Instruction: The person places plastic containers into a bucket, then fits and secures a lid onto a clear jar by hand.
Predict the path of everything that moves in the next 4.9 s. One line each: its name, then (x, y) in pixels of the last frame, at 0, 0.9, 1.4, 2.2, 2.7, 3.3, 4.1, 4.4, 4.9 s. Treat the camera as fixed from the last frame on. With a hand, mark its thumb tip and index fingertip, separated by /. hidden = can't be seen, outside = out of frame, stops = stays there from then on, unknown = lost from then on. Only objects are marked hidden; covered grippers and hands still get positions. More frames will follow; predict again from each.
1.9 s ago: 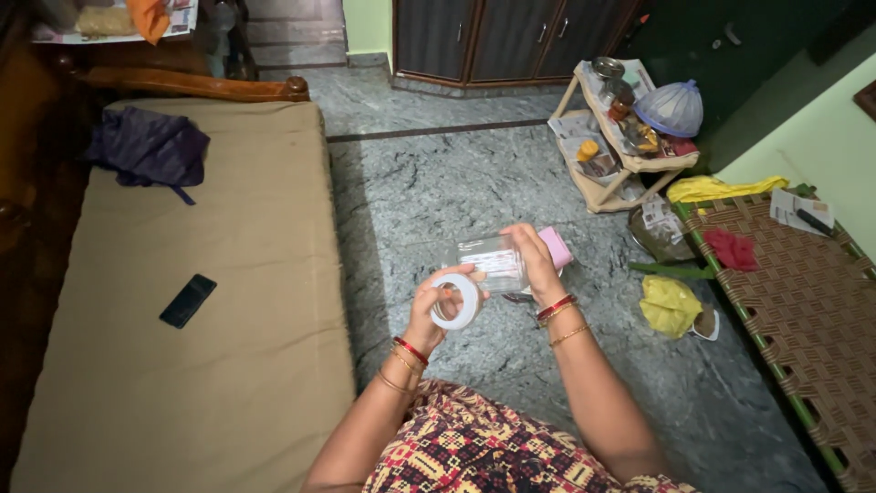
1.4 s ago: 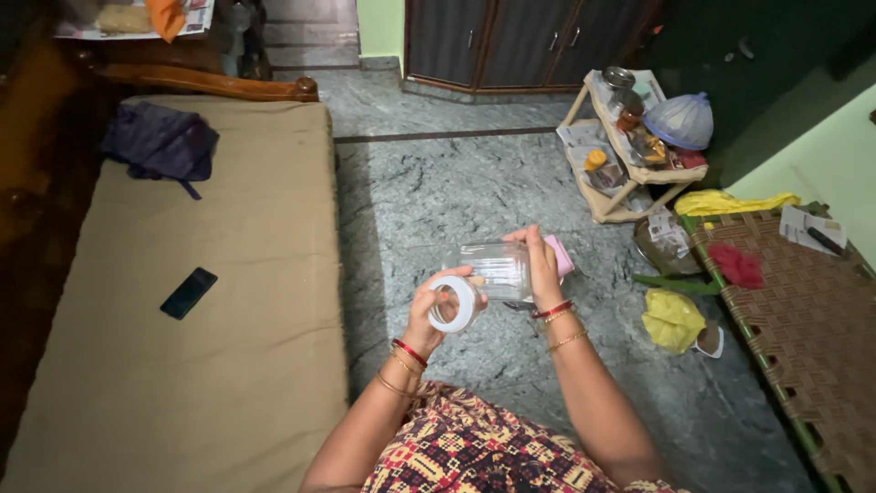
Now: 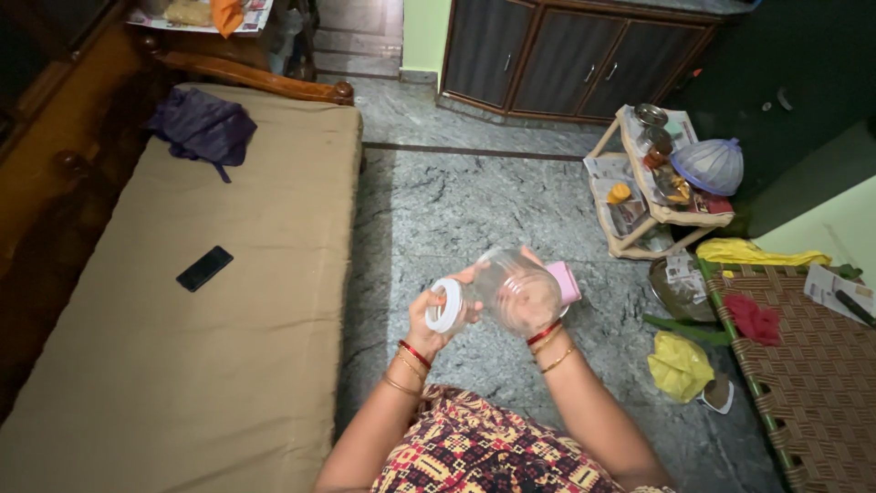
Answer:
clear jar: (517, 292) (496, 250) (484, 262) (480, 266) (477, 266) (469, 264) (477, 264) (484, 259) (492, 276)
clear lid with white ring: (445, 305) (470, 322) (466, 322) (462, 321) (459, 322) (455, 322) (456, 319) (456, 325) (454, 333)
left hand: (440, 296)/(469, 278) (467, 283)/(470, 262) (447, 274)/(459, 252) (444, 275)/(455, 252) (447, 282)/(445, 248) (439, 278)/(446, 248) (443, 276)/(445, 246) (452, 284)/(451, 250) (459, 304)/(450, 252)
right hand: (535, 251)/(501, 264) (520, 253)/(517, 250) (498, 270)/(496, 271) (485, 277)/(476, 269) (503, 257)/(488, 258) (477, 307)/(474, 278) (489, 292)/(492, 289) (509, 271)/(499, 278) (542, 260)/(529, 281)

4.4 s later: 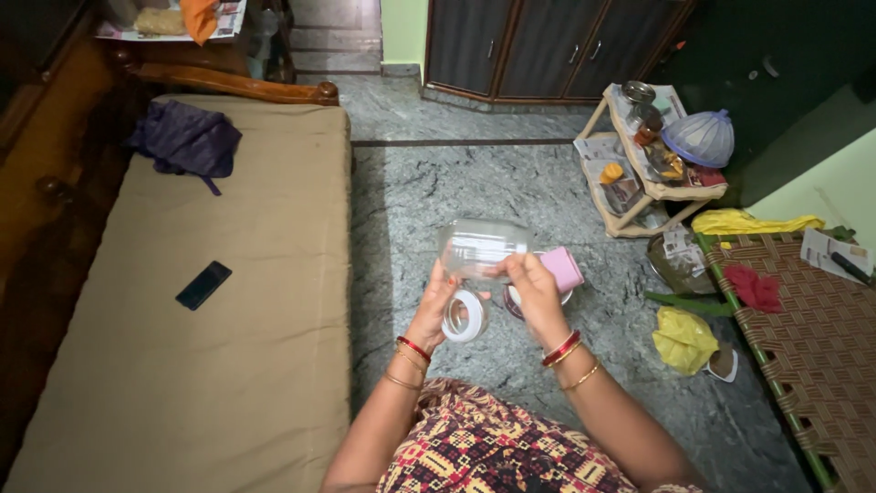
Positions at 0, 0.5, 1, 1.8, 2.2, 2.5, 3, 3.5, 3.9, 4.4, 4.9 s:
clear jar: (486, 249) (495, 265) (504, 266) (520, 277) (559, 282) (588, 288) (631, 291) (609, 277) (612, 283) (594, 281) (553, 271)
clear lid with white ring: (461, 316) (459, 324) (460, 334) (486, 343) (530, 351) (559, 356) (590, 354) (572, 341) (581, 353) (550, 342) (495, 323)
left hand: (456, 275)/(452, 241) (464, 295)/(451, 243) (458, 292)/(462, 256) (488, 305)/(473, 268) (545, 325)/(510, 260) (568, 320)/(539, 271) (609, 324)/(578, 263) (580, 298)/(561, 270) (600, 324)/(564, 262) (558, 301)/(560, 277) (496, 283)/(520, 267)
right hand: (512, 260)/(502, 267) (544, 247)/(532, 269) (555, 263)/(536, 266) (567, 261)/(550, 270) (598, 258)/(589, 274) (635, 261)/(618, 282) (673, 266)/(660, 282) (657, 264)/(640, 279) (656, 253)/(641, 268) (631, 256)/(611, 259) (554, 255)/(523, 257)

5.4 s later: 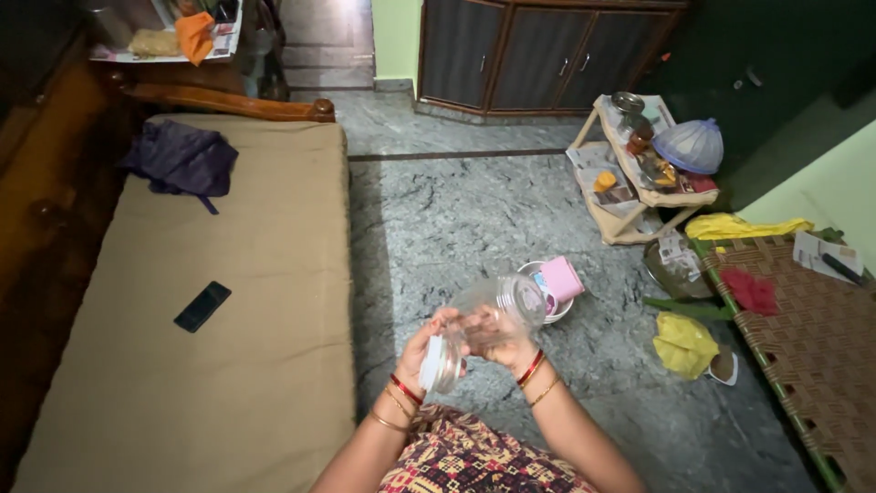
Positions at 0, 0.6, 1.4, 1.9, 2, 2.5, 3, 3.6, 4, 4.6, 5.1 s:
clear jar: (497, 310) (482, 308) (485, 307) (486, 307) (486, 308) (480, 290) (478, 299) (462, 276) (413, 237) (421, 241) (452, 254)
clear lid with white ring: (439, 363) (445, 366) (448, 358) (451, 365) (452, 365) (445, 351) (445, 361) (445, 345) (428, 297) (443, 295) (479, 299)
left hand: (435, 320)/(456, 312) (443, 325)/(462, 310) (450, 321)/(464, 318) (452, 323)/(465, 323) (454, 327)/(466, 328) (448, 312)/(460, 311) (441, 319)/(462, 314) (435, 294)/(464, 284) (404, 256)/(420, 238) (414, 265)/(426, 246) (450, 275)/(460, 257)
right hand: (483, 302)/(479, 308) (529, 279)/(499, 278) (498, 313)/(508, 270) (497, 311)/(506, 271) (495, 313)/(505, 271) (492, 287)/(495, 254) (492, 292)/(492, 264) (480, 266)/(477, 238) (450, 316)/(454, 302) (433, 327)/(446, 309) (468, 310)/(470, 315)

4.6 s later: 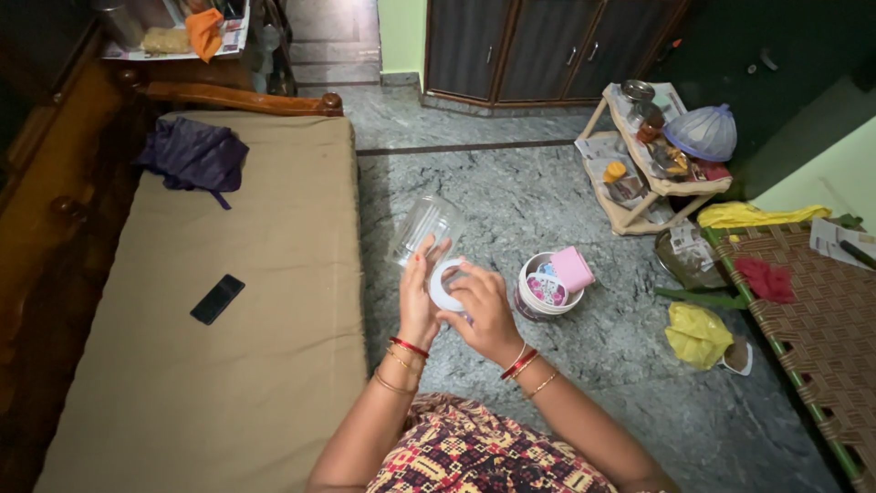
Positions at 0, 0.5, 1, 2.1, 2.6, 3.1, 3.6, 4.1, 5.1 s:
clear jar: (426, 231) (457, 244) (468, 247) (504, 270) (527, 275) (496, 270) (446, 266) (440, 262) (430, 265)
clear lid with white ring: (449, 285) (485, 288) (504, 288) (534, 305) (555, 309) (528, 300) (478, 294) (472, 298) (461, 297)
left hand: (419, 255)/(432, 236) (455, 265)/(466, 247) (472, 272)/(478, 250) (507, 289)/(513, 270) (528, 292)/(535, 274) (499, 288)/(504, 266) (447, 284)/(455, 264) (440, 281)/(451, 261) (427, 286)/(438, 265)
right hand: (439, 316)/(451, 298) (474, 299)/(476, 304) (501, 297)/(498, 300) (538, 317)/(534, 322) (555, 325)/(551, 327) (531, 302)/(520, 307) (481, 318)/(482, 311) (473, 307)/(473, 311) (459, 316)/(464, 317)

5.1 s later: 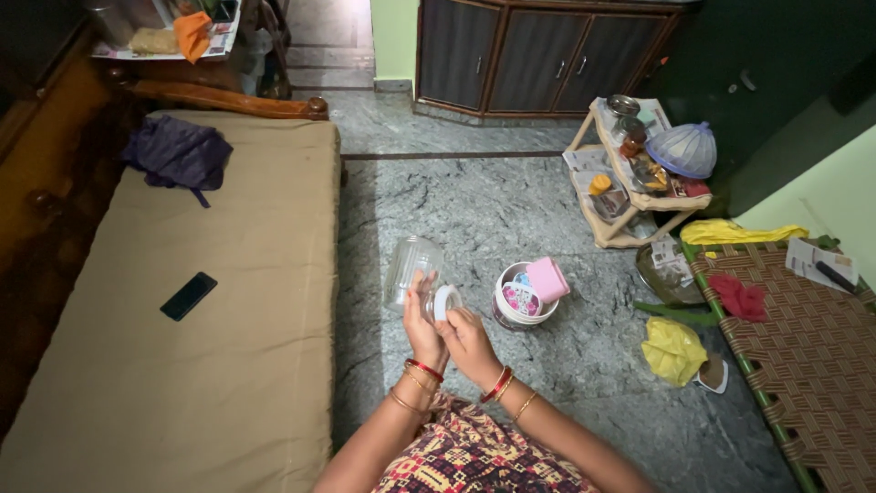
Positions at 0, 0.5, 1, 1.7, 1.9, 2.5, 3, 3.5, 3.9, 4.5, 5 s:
clear jar: (413, 271) (409, 273) (411, 275) (417, 276) (419, 270) (427, 272) (492, 291) (488, 296) (493, 297) (492, 299) (498, 314)
clear lid with white ring: (443, 304) (439, 306) (441, 301) (447, 302) (449, 295) (449, 312) (473, 342) (466, 349) stops
left hand: (409, 292)/(422, 271) (405, 291)/(416, 271) (407, 292)/(418, 270) (417, 292)/(430, 272) (422, 288)/(431, 267) (425, 290)/(435, 274) (463, 304)/(491, 301) (462, 311)/(488, 312) (461, 307)/(486, 308) (456, 305)/(480, 309) (463, 311)/(479, 315)
right hand: (440, 322)/(445, 324) (475, 265)/(471, 252) (437, 320)/(442, 317) (446, 318)/(449, 323) (451, 303)/(450, 312) (459, 327)/(460, 328) (510, 269)/(502, 255) (492, 281)/(494, 261) (506, 293)/(508, 265) (508, 296)/(508, 269) (483, 330)/(461, 285)

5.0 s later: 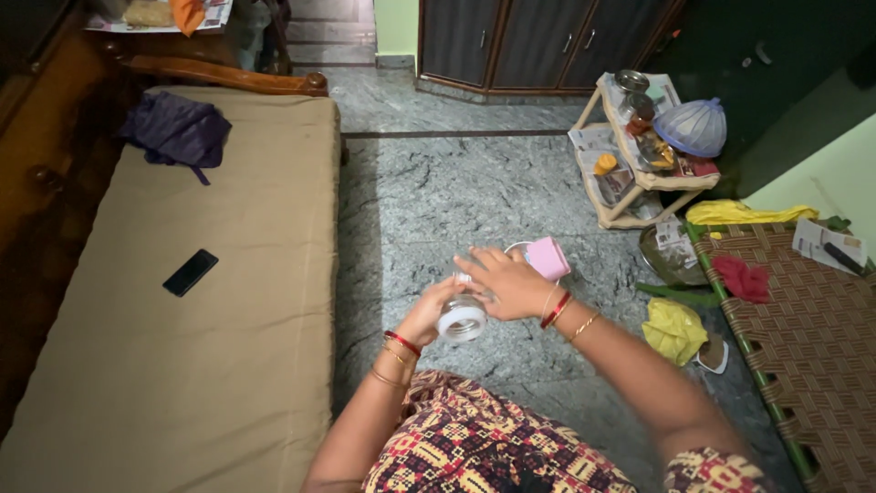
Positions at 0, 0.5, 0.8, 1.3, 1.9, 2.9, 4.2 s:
clear jar: (495, 285) (500, 291) (489, 280) (481, 273) (479, 261) (481, 266) (464, 328)
clear lid with white ring: (461, 320) (463, 328) (457, 322) (451, 314) (437, 305) (432, 312) (417, 256)
left hand: (460, 283)/(476, 287) (464, 291)/(484, 297) (455, 289)/(474, 291) (441, 279)/(463, 284) (429, 268)/(447, 272) (428, 275)/(457, 270) (382, 243)/(412, 229)
right hand: (481, 301)/(458, 257) (504, 297)/(473, 263) (508, 265)/(499, 252) (492, 274)/(496, 239) (530, 240)/(510, 243) (478, 250)/(470, 245) (427, 284)/(425, 263)

